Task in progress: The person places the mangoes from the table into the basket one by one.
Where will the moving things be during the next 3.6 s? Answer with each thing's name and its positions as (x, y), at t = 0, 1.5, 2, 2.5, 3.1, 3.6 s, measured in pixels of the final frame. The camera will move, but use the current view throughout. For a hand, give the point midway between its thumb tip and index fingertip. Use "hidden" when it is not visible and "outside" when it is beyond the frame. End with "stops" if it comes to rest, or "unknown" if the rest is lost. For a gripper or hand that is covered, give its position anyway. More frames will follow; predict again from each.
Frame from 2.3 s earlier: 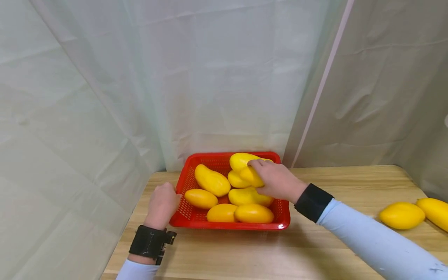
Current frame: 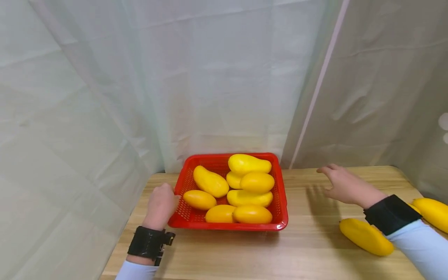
yellow mango: hidden (392, 214) hidden hidden (347, 185) (297, 167)

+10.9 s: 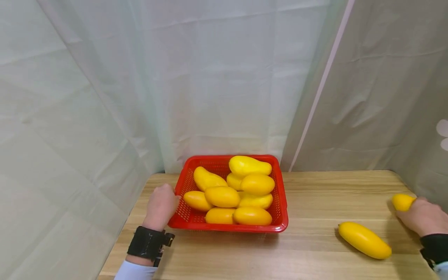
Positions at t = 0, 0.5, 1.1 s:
yellow mango: (411, 207) (360, 177) (293, 155)
right hand: (404, 210) (350, 178) (287, 155)

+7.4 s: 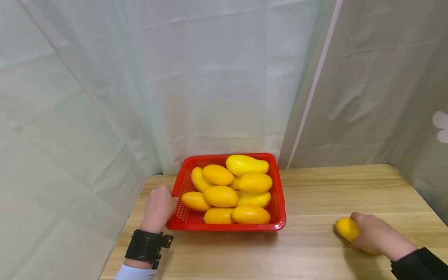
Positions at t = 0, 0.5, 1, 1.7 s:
yellow mango: (358, 234) (337, 213) (291, 186) (258, 199)
right hand: (343, 232) (323, 212) (278, 185) (246, 199)

